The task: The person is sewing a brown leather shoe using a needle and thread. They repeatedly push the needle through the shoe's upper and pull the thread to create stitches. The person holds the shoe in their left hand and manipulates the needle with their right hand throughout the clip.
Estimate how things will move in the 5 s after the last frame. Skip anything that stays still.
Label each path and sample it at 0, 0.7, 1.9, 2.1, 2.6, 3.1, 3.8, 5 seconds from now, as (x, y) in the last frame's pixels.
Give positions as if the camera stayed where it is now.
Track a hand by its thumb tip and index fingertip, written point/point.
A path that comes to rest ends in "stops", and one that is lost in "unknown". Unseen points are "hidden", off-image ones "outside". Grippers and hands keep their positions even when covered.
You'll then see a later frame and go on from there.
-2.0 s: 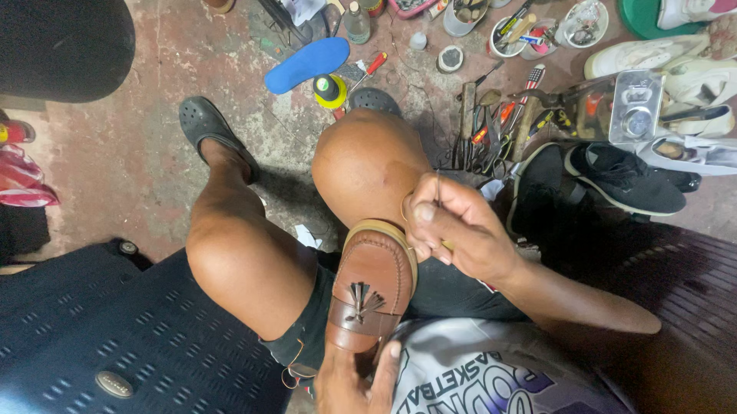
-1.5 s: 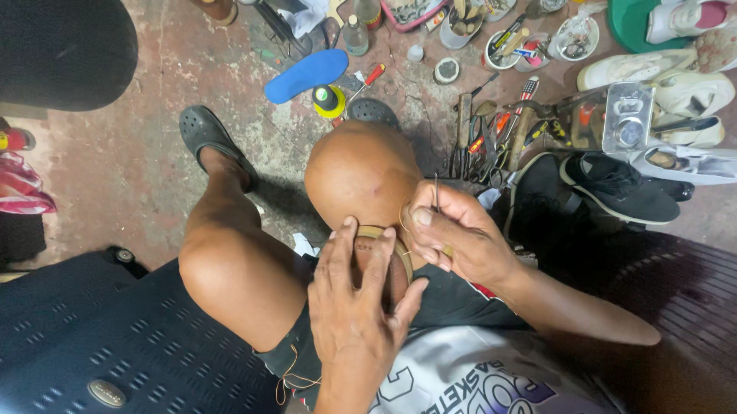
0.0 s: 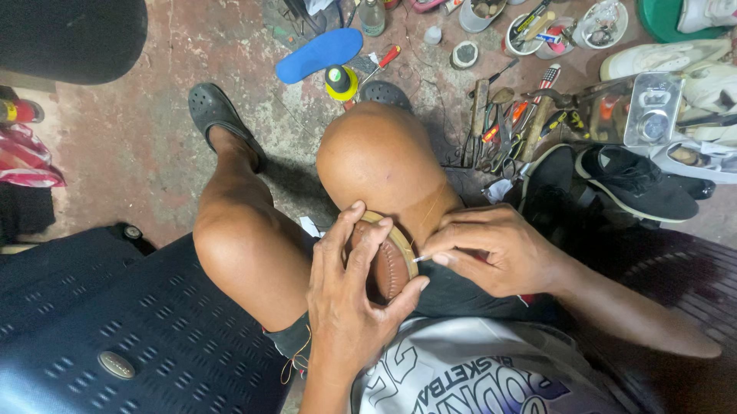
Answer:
brown leather tassel loafer: (381, 265) (375, 276) (375, 300) (373, 301) (381, 298) (373, 307) (375, 295) (376, 295)
wooden-handled stitching awl needle: (451, 254) hidden (430, 227) (432, 225) (439, 234) (428, 231) (416, 235) (417, 232)
tan sewing thread: (417, 259) (416, 246) (343, 354) (318, 340) (339, 340) (321, 347) (301, 381) (297, 371)
left hand: (420, 285)/(384, 221) (388, 299)/(341, 243) (356, 358)/(335, 350) (280, 373)/(296, 399) (347, 341)/(331, 353) (257, 381)/(288, 399) (366, 336)/(361, 354) (351, 342)/(338, 368)
right hand: (439, 256)/(430, 251) (643, 125)/(634, 108) (398, 243)/(387, 221) (396, 244)/(385, 221) (404, 236)/(386, 222) (406, 238)/(378, 229) (389, 251)/(381, 239) (387, 249)/(376, 237)

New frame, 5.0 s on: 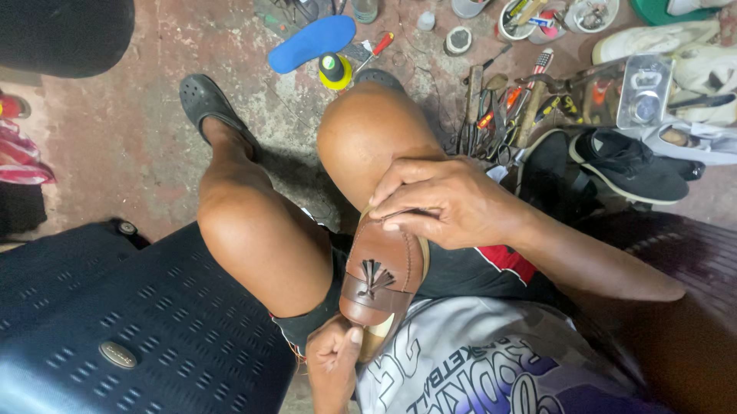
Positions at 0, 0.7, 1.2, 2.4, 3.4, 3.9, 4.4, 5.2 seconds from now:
brown leather tassel loafer: (380, 279) (390, 254) (404, 248) (378, 266) (365, 290) (362, 294) (367, 280) (383, 270)
wooden-handled stitching awl needle: (420, 212) (489, 198) (449, 183) (479, 193) (518, 220) (421, 275) (426, 247) (438, 231)
tan sewing thread: (302, 359) (287, 333) (438, 232) (434, 211) (411, 255) (289, 313) (424, 256) (444, 254)
left hand: (355, 329)/(343, 356) (413, 275)/(342, 232) (433, 260)/(370, 208) (356, 355)/(348, 328) (263, 320)/(340, 259) (259, 326)/(344, 264) (272, 324)/(353, 260) (322, 327)/(378, 268)
right hand: (391, 229)/(380, 218) (472, 210)/(478, 221) (434, 192)/(442, 210) (468, 173)/(465, 195) (491, 221)/(467, 202) (430, 281)/(396, 267) (453, 265)/(418, 239) (453, 239)/(434, 226)

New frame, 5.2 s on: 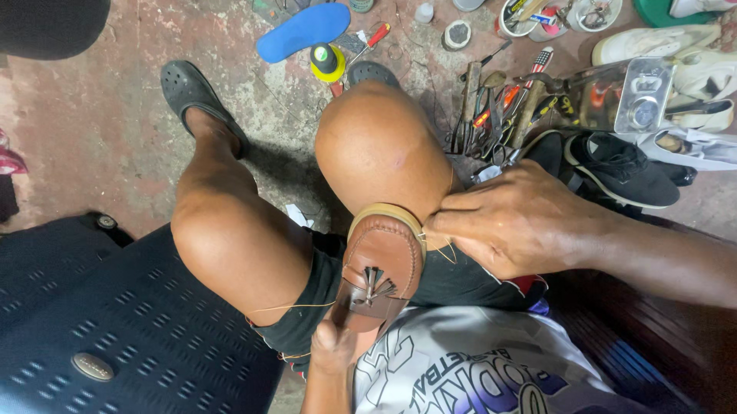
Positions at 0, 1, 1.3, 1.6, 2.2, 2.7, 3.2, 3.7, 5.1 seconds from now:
brown leather tassel loafer: (380, 270) (372, 277) (375, 277) (380, 279) (377, 277) (377, 285) (381, 276) (380, 269) (379, 276)
wooden-handled stitching awl needle: (442, 233) (443, 231) (445, 232) (446, 237) (431, 238) (456, 231) (472, 215) (452, 225) (446, 230)
tan sewing thread: (443, 255) (435, 265) (439, 268) (441, 262) (292, 305) (313, 311) (315, 358) (306, 357) (441, 253)
left hand: (316, 331)/(374, 268) (273, 309)/(365, 252) (275, 300)/(364, 239) (306, 318)/(361, 245) (334, 312)/(362, 273) (322, 341)/(297, 321) (282, 400)/(291, 397) (374, 302)/(386, 308) (365, 294)/(379, 274)
right hand: (458, 242)/(438, 228) (463, 233)/(427, 234) (457, 235)/(428, 240) (461, 244)/(436, 237) (440, 245)/(439, 230) (442, 242)/(434, 233) (452, 227)/(441, 221) (455, 230)/(437, 223) (460, 239)/(450, 236)

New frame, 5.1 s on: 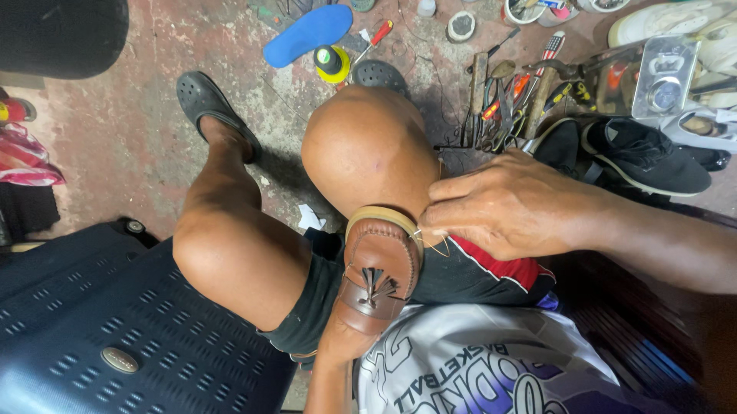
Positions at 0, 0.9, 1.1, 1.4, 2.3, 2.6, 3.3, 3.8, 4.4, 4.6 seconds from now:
brown leather tassel loafer: (378, 273) (374, 274) (373, 273) (376, 272) (393, 235) (387, 239) (357, 273) (367, 280) (419, 254) (394, 260)
wooden-handled stitching awl needle: (431, 228) (427, 226) (432, 218) (450, 201) (470, 226) (455, 234) (510, 207) (502, 213) (491, 219) (466, 245)
tan sewing thread: (440, 250) (433, 251) (422, 230) (420, 225) (441, 228) (420, 237) (450, 250) (456, 248) (440, 231) (448, 247)
left hand: (364, 290)/(378, 270) (366, 290)/(382, 266) (365, 291)/(381, 265) (360, 304)/(376, 277) (425, 244)/(431, 223) (401, 232)/(396, 216) (461, 276)/(455, 206) (480, 282)/(449, 206) (471, 262)/(414, 179) (445, 274)/(432, 221)
right hand: (445, 236)/(434, 233) (442, 239)/(435, 216) (424, 238)/(461, 207) (432, 230)/(471, 193) (455, 260)/(468, 224) (429, 257)/(431, 233) (488, 236)/(484, 230) (512, 164)/(502, 150) (506, 218)/(492, 195) (474, 237)/(456, 222)

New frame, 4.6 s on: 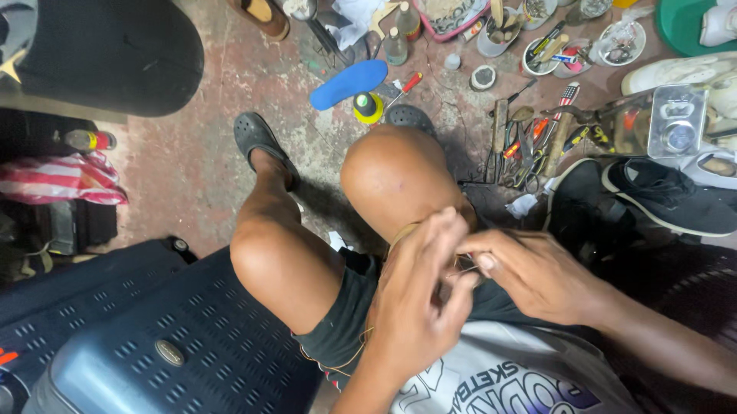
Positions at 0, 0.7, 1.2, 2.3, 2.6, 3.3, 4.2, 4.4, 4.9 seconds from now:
brown leather tassel loafer: (409, 270) (398, 287) (405, 277) (406, 296) (402, 285) (403, 279) (398, 286) (399, 287) (400, 293)
wooden-handled stitching awl needle: (477, 267) (461, 235) (470, 224) (471, 246) (462, 233) (464, 248) (445, 250) stops
tan sewing thread: (458, 265) (355, 353) (350, 348) (368, 355) (358, 360) (345, 372) (354, 374) stops
left hand: (455, 287)/(441, 235) (345, 351)/(346, 360) (331, 373)/(341, 376) (332, 393)/(340, 406) (331, 404)/(329, 400) (392, 308)/(400, 299) (404, 319)/(402, 304) (402, 315)/(406, 311) (403, 318)/(404, 320)
right hand: (484, 259)/(468, 245) (432, 274)/(425, 218) (441, 263)/(440, 208) (433, 266)/(432, 217) (432, 264)/(432, 213) (444, 287)/(436, 195) (417, 290)/(404, 224) (414, 290)/(401, 227) (415, 281)/(402, 232)

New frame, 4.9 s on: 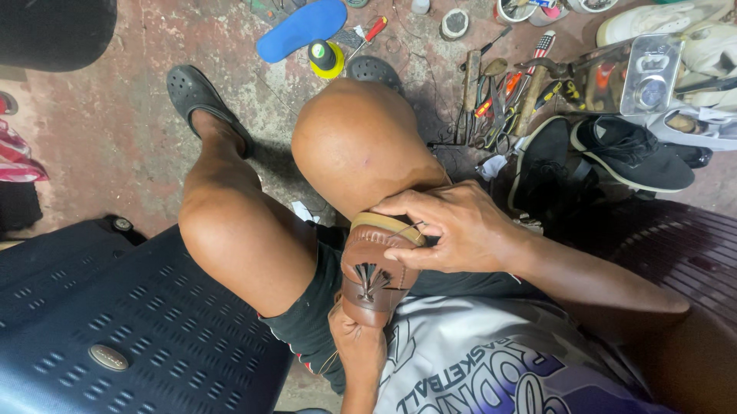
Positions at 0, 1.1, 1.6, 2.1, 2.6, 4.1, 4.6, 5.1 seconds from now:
brown leather tassel loafer: (378, 270) (386, 265) (360, 275) (362, 271) (362, 267) (363, 263) (364, 272) (362, 278)
wooden-handled stitching awl needle: (424, 228) (451, 193) (496, 175) (435, 240) (420, 231) (416, 215) (413, 216) (399, 234)
tan sewing thread: (329, 361) (432, 228) (397, 218) (409, 203) (407, 189) (414, 178) (415, 182) (410, 192)
left hand: (381, 295)/(382, 296) (351, 341)/(376, 269) (266, 296)/(336, 243) (268, 293)/(342, 240) (265, 294)/(344, 231) (275, 305)/(349, 238) (270, 304)/(332, 238) (272, 298)/(336, 241)
right hand: (396, 258)/(380, 205) (424, 198)/(427, 208) (490, 158)/(463, 168) (450, 241)/(425, 223) (434, 240)/(402, 221) (441, 219)/(400, 210) (423, 218)/(396, 221) (425, 232)/(393, 234)

